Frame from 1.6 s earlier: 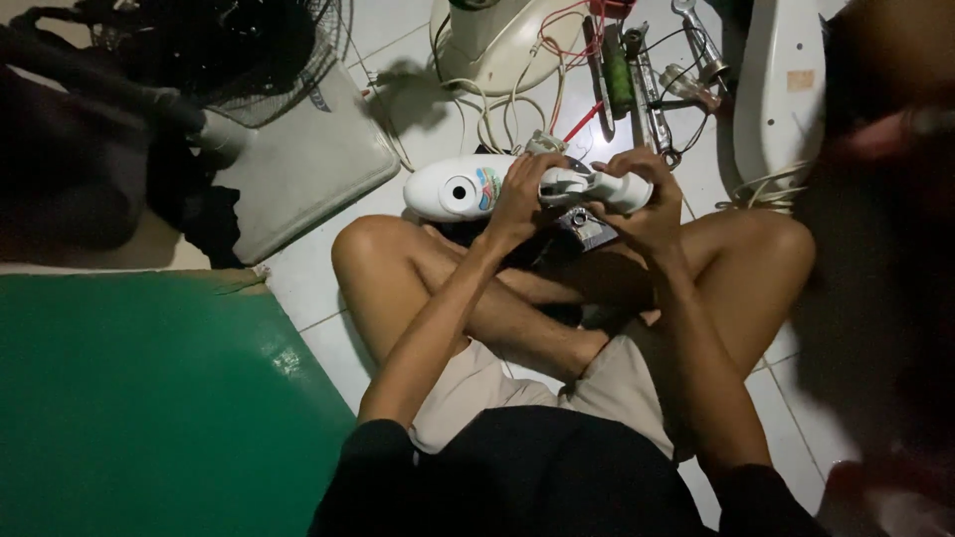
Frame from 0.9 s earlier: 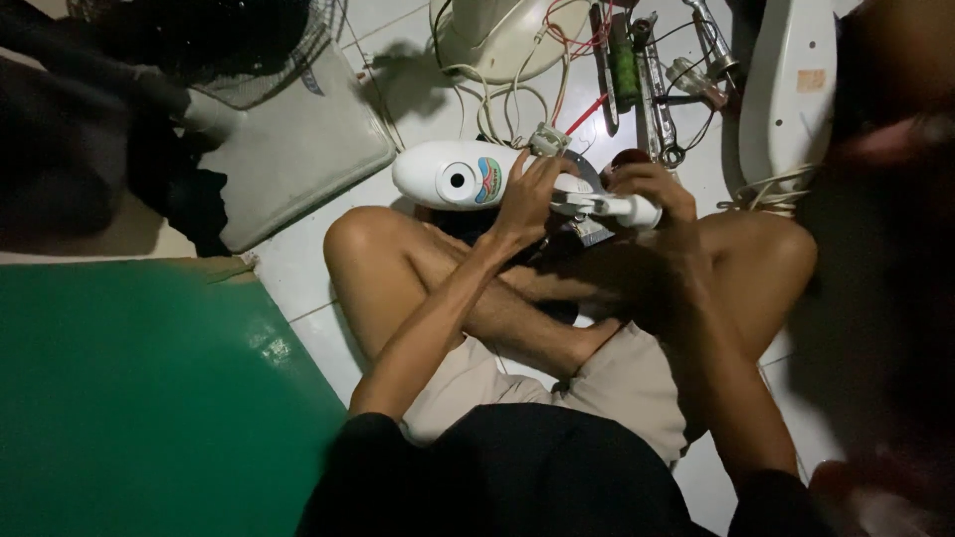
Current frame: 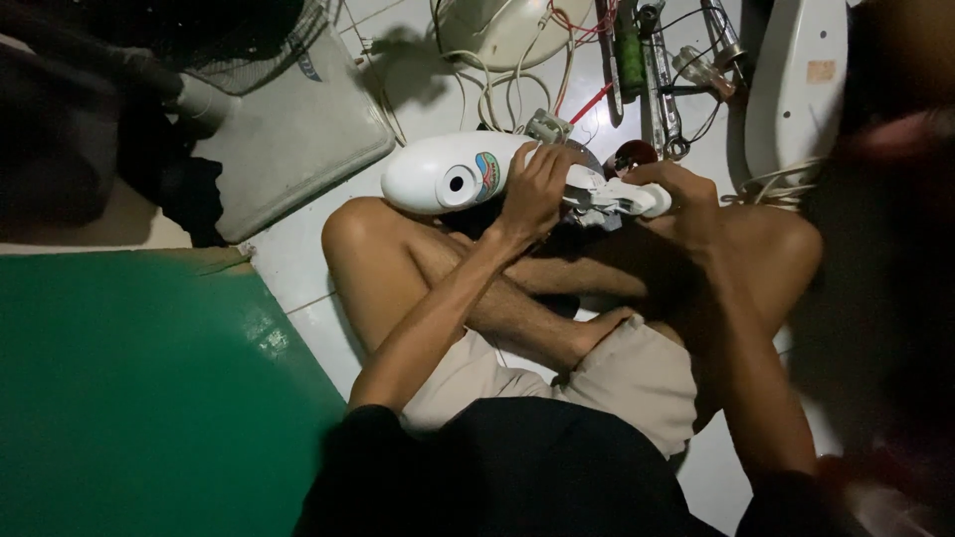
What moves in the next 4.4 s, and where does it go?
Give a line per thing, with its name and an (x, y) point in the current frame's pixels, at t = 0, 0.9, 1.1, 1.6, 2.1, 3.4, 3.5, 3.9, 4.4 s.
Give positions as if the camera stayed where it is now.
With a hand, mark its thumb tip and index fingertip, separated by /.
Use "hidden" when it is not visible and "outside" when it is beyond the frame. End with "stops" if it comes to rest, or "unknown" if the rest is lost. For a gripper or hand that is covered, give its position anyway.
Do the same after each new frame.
white fan housing with colorful sticker and neck joint: (495, 173) (493, 178) (492, 177) (495, 181) (505, 180) (517, 216) stops
left hand: (559, 166)/(573, 155) (571, 168)/(586, 158) (577, 169)/(591, 156) (580, 173)/(602, 157) (594, 199)/(598, 142) (602, 194)/(604, 110) (602, 191)/(601, 115) (587, 195)/(581, 104) (594, 179)/(583, 101)
right hand: (623, 210)/(626, 175) (628, 208)/(617, 170) (627, 206)/(615, 166) (654, 213)/(637, 178) (635, 170)/(631, 122) (626, 124)/(624, 106) (625, 119)/(624, 105) (608, 117)/(611, 117) (617, 105)/(609, 86)

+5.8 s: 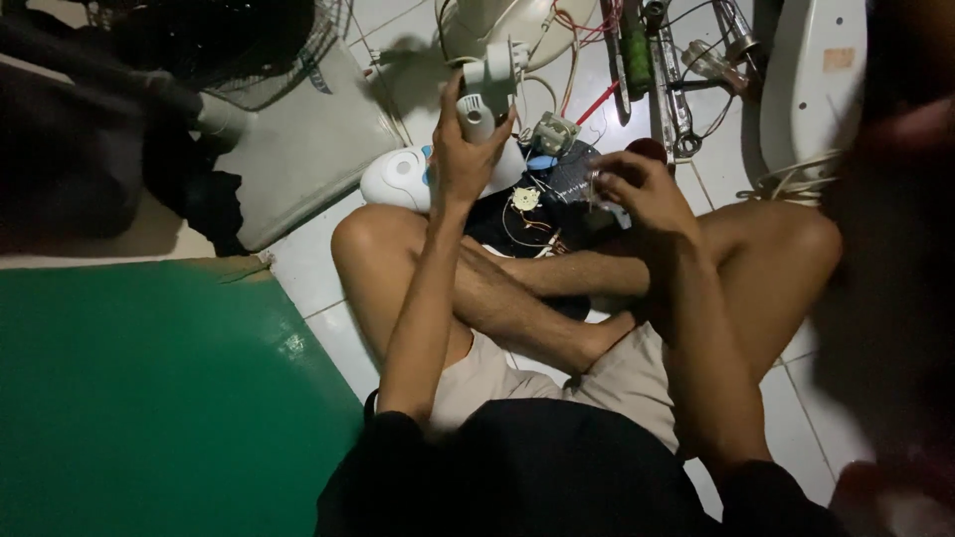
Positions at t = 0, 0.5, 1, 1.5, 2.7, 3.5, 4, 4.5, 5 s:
white fan housing with colorful sticker and neck joint: (448, 167) (445, 164) (458, 158) (455, 152) (456, 134) (486, 121) stops
long white fan housing with tan label: (816, 75) (816, 75) (816, 75) (825, 51) (779, 41) (741, 98) (734, 87) (730, 78) (849, 33)
left hand: (515, 117)/(465, 68) (501, 126)/(463, 76) (511, 121)/(471, 78) (512, 126)/(467, 74) (503, 97)/(414, 68) (671, 22)/(670, 22) (637, 49)/(637, 24) (671, 60)/(657, 15) (554, 114)/(562, 89)
right hand: (604, 183)/(590, 167) (620, 163)/(610, 149) (761, 59)/(790, 50) (787, 75)/(862, 55) (757, 139)/(820, 56) (745, 174)/(761, 80) (740, 168)/(765, 66) (707, 154)/(784, 48) (780, 69)/(897, 16)

